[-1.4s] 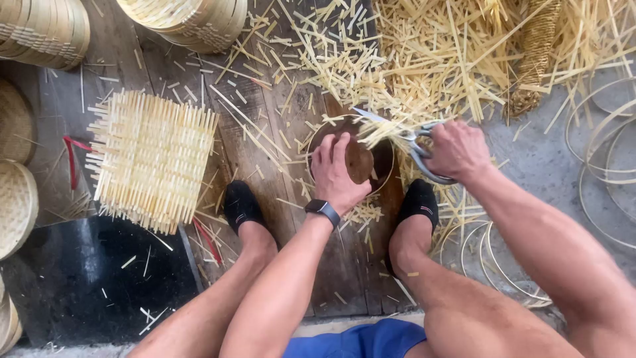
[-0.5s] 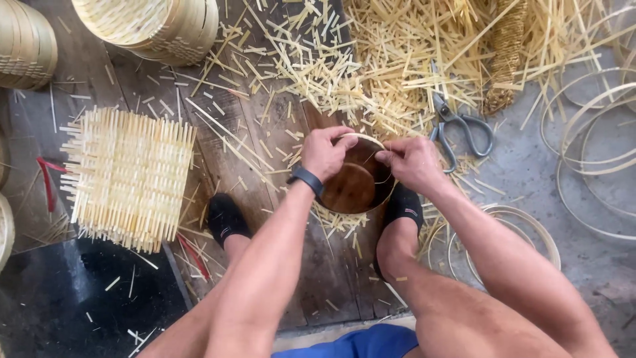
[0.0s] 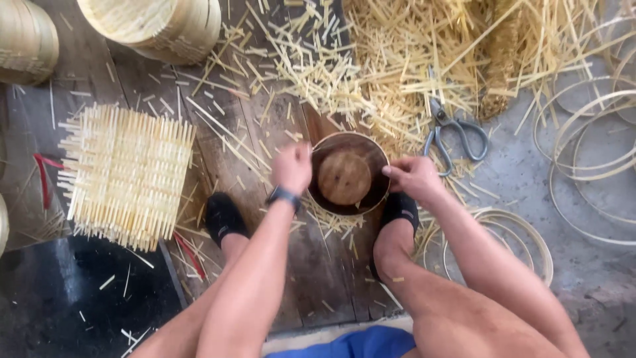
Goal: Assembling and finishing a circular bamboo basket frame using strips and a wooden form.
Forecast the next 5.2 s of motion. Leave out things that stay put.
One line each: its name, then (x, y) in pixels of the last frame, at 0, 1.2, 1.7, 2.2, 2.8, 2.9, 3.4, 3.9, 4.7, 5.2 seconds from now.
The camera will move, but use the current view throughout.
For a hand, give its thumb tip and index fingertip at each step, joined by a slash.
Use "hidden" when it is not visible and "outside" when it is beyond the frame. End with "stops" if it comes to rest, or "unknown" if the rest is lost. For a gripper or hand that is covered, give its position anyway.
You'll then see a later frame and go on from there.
round dark wooden form: (347, 175) (349, 167) (374, 150) (377, 145) (364, 166) (380, 169) (374, 161) (339, 143) stops
round woven bamboo tray: (348, 174) (349, 168) (362, 139) (371, 128) (337, 150) (315, 145) (293, 144) (336, 137) outside outside
left hand: (308, 143)/(306, 140) (341, 187)/(339, 184) (355, 166)/(346, 141) (354, 130)/(354, 127) (321, 129)/(321, 127) (277, 123)/(282, 144) (241, 155)/(242, 151) (297, 166)/(299, 161) (225, 74)/(231, 70) (152, 30)/(167, 16)
right hand: (385, 169)/(386, 166) (386, 179)/(384, 182) (352, 171)/(388, 140) (350, 168)/(390, 146) (369, 182)/(387, 146) (394, 168)/(397, 139) (444, 144)/(413, 150) (397, 175)/(393, 171) (393, 177)/(391, 172) (392, 177)/(390, 170)

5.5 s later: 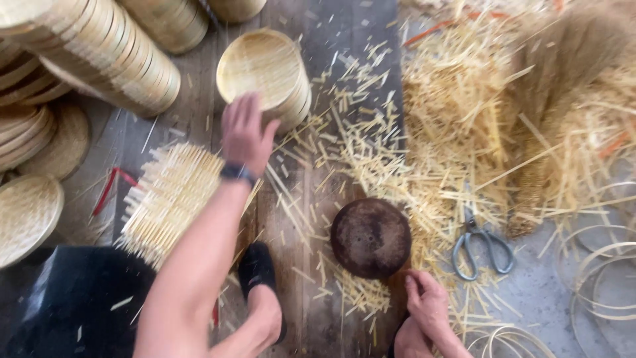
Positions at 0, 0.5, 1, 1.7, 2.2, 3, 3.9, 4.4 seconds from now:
woven bamboo mat: (179, 202) (203, 181) (379, 229) (383, 229) stops
thin bamboo hoop: (611, 284) (611, 284) (611, 284) (611, 284) (592, 287) (565, 270) (398, 209) (385, 211)
left hand: (276, 121)/(256, 92) (224, 196)/(222, 190) (366, 263)/(372, 259) (334, 232)/(328, 223) (316, 217)/(294, 198) (323, 206)/(312, 188) (343, 167)/(337, 188) (342, 197)/(339, 199)
right hand: (409, 278)/(409, 271) (414, 268)/(413, 262) (447, 227)/(424, 230) (428, 236)/(436, 229) (568, 301)/(569, 303) (566, 295)/(564, 292) (448, 180)/(441, 200) (426, 216)/(429, 214)

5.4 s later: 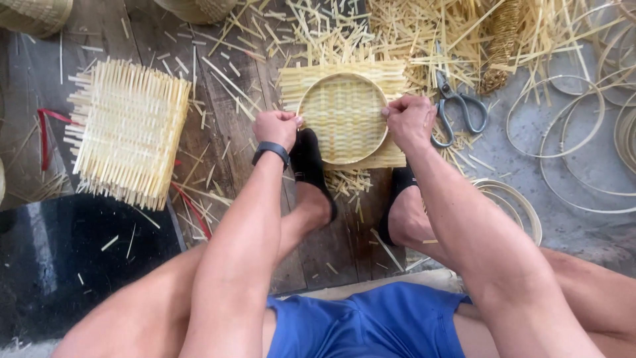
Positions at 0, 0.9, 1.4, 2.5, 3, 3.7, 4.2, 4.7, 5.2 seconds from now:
large metal scissors: (452, 101) (452, 101) (452, 101) (452, 101) (452, 101) (433, 111) (433, 127) (400, 141) (404, 124)
round dark wooden form: hidden hidden hidden hidden hidden (330, 130) (335, 129) (342, 127) (350, 129)
woven bamboo mat: (344, 116) (358, 103) (354, 102) (338, 117) (338, 102) (332, 128) (337, 127) (342, 121) (350, 125)
thin bamboo hoop: (342, 118) (353, 107) (348, 95) (339, 101) (341, 92) hidden hidden hidden hidden
left hand: (299, 118)/(293, 117) (337, 83)/(336, 68) (338, 73)/(340, 65) (325, 76)/(320, 90) (344, 80)/(330, 70) (361, 134)/(314, 105) (357, 145)/(342, 99) (363, 145)/(327, 102) (377, 149)/(352, 102)
right hand: (387, 110)/(391, 108) (326, 164)/(337, 96) (327, 147)/(322, 114) (351, 70)/(353, 70) (412, 57)/(408, 72) (422, 142)/(444, 120) (432, 150)/(437, 140) (386, 156)/(393, 162) (401, 139)/(428, 127)

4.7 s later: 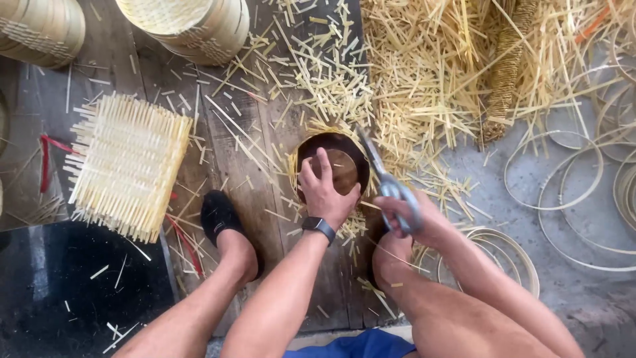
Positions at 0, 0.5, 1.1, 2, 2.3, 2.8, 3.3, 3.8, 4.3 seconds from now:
large metal scissors: (390, 189) (400, 165) (409, 160) (405, 156) (407, 157) (398, 157) (399, 153) (390, 155) (385, 152)
woven bamboo mat: (332, 165) (339, 170) (336, 173) (339, 169) (337, 171) stops
left hand: (356, 185)/(319, 144) (370, 190)/(343, 146) (347, 202)/(355, 157) (360, 192)/(335, 144) (346, 198)/(344, 148) (362, 187)/(325, 146) (354, 185)/(335, 142) (346, 199)/(349, 153) (353, 189)/(331, 141)
right hand: (377, 201)/(384, 206) (398, 178)/(426, 166) (419, 163)/(432, 160) (405, 165)/(427, 157) (419, 161)/(433, 154) (404, 166)/(424, 156) (400, 167)/(426, 149) (388, 168)/(416, 149) (395, 164)/(413, 153)

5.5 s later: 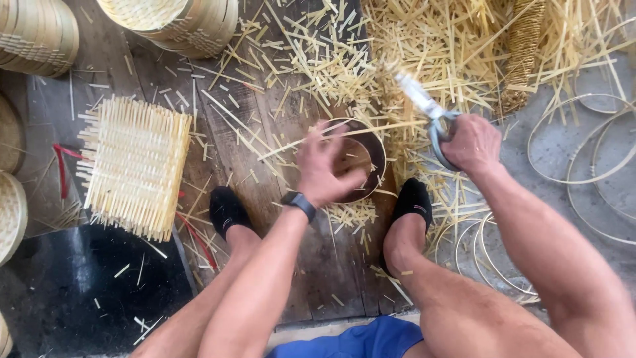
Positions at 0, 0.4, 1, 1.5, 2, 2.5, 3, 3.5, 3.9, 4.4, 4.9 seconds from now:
large metal scissors: (435, 115) (457, 107) stops
round dark wooden form: (346, 160) (358, 171) (359, 165) (365, 161) (353, 148) (374, 145) (448, 140) (460, 146) (460, 149) (460, 152) (353, 147)
woven bamboo mat: (346, 160) (358, 168) (359, 164) (365, 162) (353, 148) (363, 131) (329, 151) (356, 103) outside outside outside
thin bamboo hoop: (346, 160) (358, 168) (359, 164) (365, 162) (353, 148) (365, 135) (329, 151) (357, 103) outside outside hidden
left hand: (358, 177)/(347, 131) (358, 126)/(355, 125) (312, 145)/(307, 150) (322, 162)/(323, 161) (334, 176)/(338, 178) (343, 146)/(343, 127) (289, 126)/(279, 124) (335, 151)/(346, 136) (158, 28)/(171, 9) (167, 31)/(179, 23) (306, 137)/(303, 128)
right hand: (434, 136)/(457, 141) (391, 152)/(395, 148) (398, 168)/(400, 167) (404, 161)/(400, 165) (380, 176)/(379, 180) (361, 176)/(396, 138) (438, 157)/(480, 124) (440, 164)/(481, 131) (441, 167)/(482, 132) (442, 168)/(483, 131) (395, 139)/(386, 149)

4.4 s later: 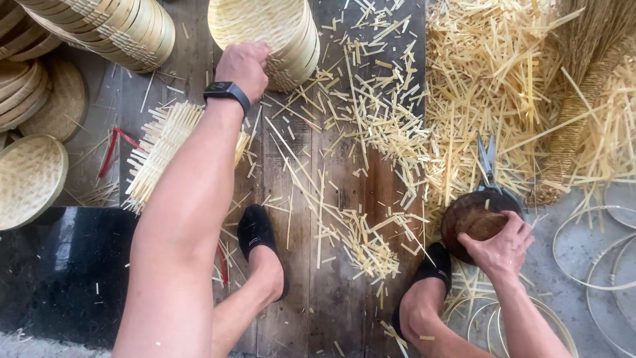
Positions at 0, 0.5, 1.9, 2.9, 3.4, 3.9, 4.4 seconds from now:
round dark wooden form: (482, 225) (386, 197) (369, 193) hidden hidden hidden hidden
woven bamboo mat: (258, 14) (256, 31) (256, 31) (256, 31) (256, 31) (256, 31) hidden
woven bamboo mat: (174, 151) (174, 151) (189, 162) (384, 198) (382, 204) stops
thin bamboo hoop: (601, 247) (601, 247) (601, 247) (601, 247) (606, 238) (481, 292) (421, 323)
left hand: (257, 62)/(268, 58) (350, 179)/(344, 169) (186, 173)/(179, 161) (338, 197)/(335, 191) (347, 176)/(340, 159) (428, 186)/(440, 202) (368, 184)/(380, 246)
right hand: (464, 237)/(509, 212) (431, 200)/(418, 207) (428, 213)/(415, 219) (432, 205)/(443, 195) (557, 252)/(558, 252) (524, 214)/(538, 166) (387, 250)/(384, 244)

